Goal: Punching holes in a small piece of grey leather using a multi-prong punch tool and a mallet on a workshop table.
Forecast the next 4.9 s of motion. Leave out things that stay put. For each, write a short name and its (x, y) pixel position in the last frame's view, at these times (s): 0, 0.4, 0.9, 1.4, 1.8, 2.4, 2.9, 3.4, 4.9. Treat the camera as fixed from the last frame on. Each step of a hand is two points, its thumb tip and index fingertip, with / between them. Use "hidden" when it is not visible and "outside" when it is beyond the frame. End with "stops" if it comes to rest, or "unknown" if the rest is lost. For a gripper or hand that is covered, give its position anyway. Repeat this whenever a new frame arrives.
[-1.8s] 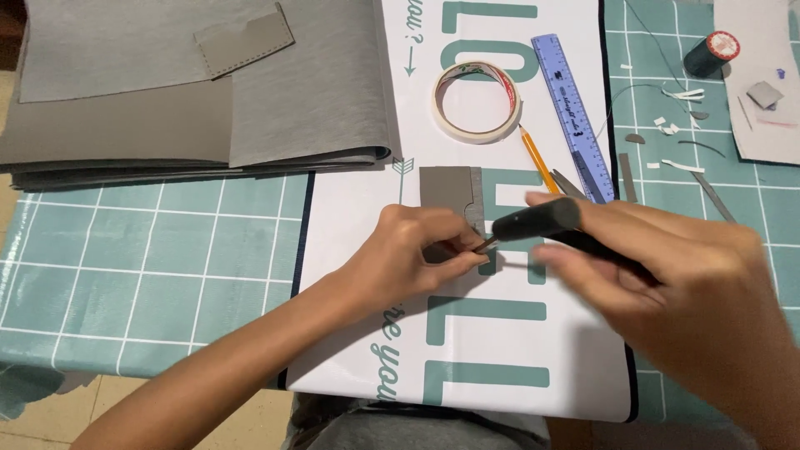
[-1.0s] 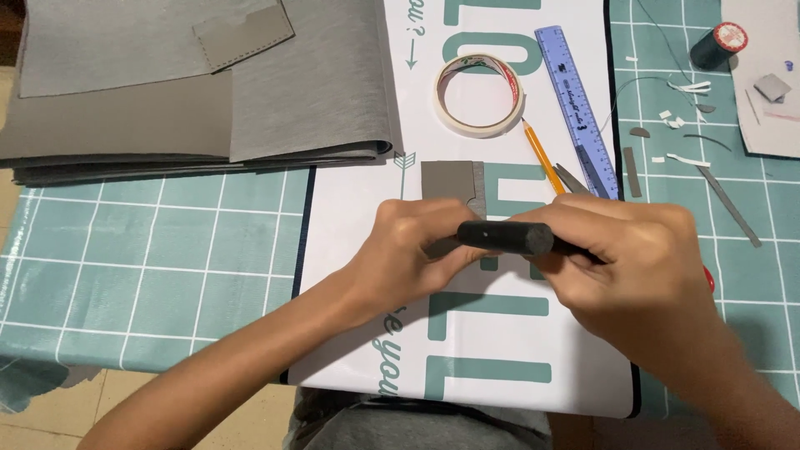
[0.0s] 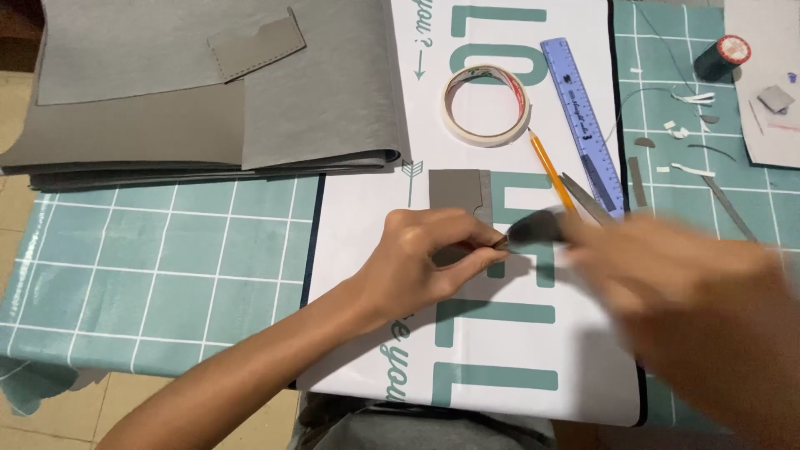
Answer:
black mallet: (550, 229) (662, 194) (571, 215) (545, 229) (614, 208) (565, 217) (547, 245) (544, 255) (761, 126)
left hand: (502, 259)/(497, 248) (505, 259)/(499, 249) (501, 262)/(496, 250) (499, 259)/(494, 250) (500, 261)/(494, 252) (499, 262)/(492, 253) (496, 258)/(480, 259) (492, 254)/(484, 251) (496, 263)/(490, 254)
right hand: (610, 253)/(628, 282) (649, 242)/(650, 267) (626, 246)/(629, 254) (600, 261)/(639, 289) (601, 242)/(635, 278) (592, 247)/(602, 241) (502, 252)/(502, 226) (507, 239)/(505, 232) (713, 166)/(715, 154)

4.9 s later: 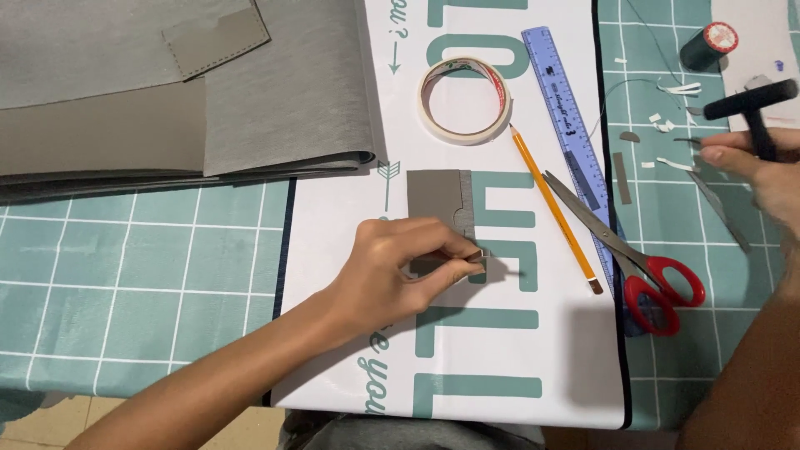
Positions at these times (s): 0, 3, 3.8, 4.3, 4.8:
black mallet: (752, 112) (728, 127) (559, 245) (560, 247) (532, 264)
right hand: (703, 155)/(705, 142) (619, 183)/(649, 177) (588, 270)/(553, 273) (582, 276)/(568, 271) (551, 291)/(549, 279)

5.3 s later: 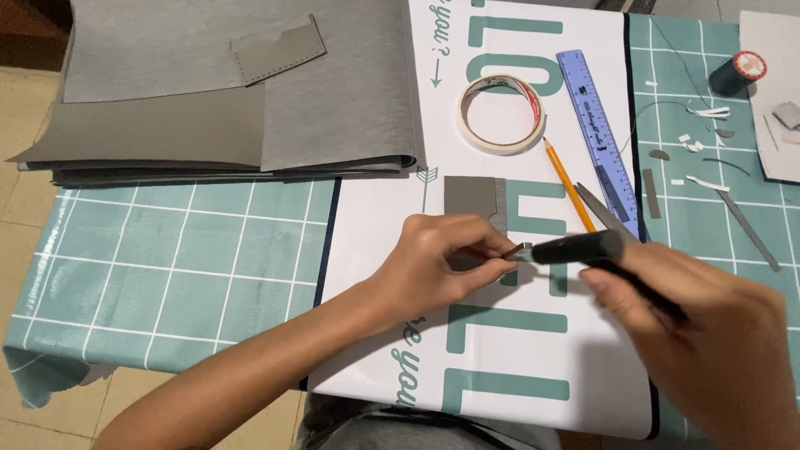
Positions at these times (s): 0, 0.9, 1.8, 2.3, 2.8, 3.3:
black mallet: (595, 255) (617, 217) (555, 220) (548, 233) (558, 223) (575, 220)
right hand: (598, 275)/(596, 261) (615, 253)/(621, 243) (590, 253)/(595, 258) (594, 249)/(597, 262) (523, 259)/(513, 250) (537, 252)/(532, 251)

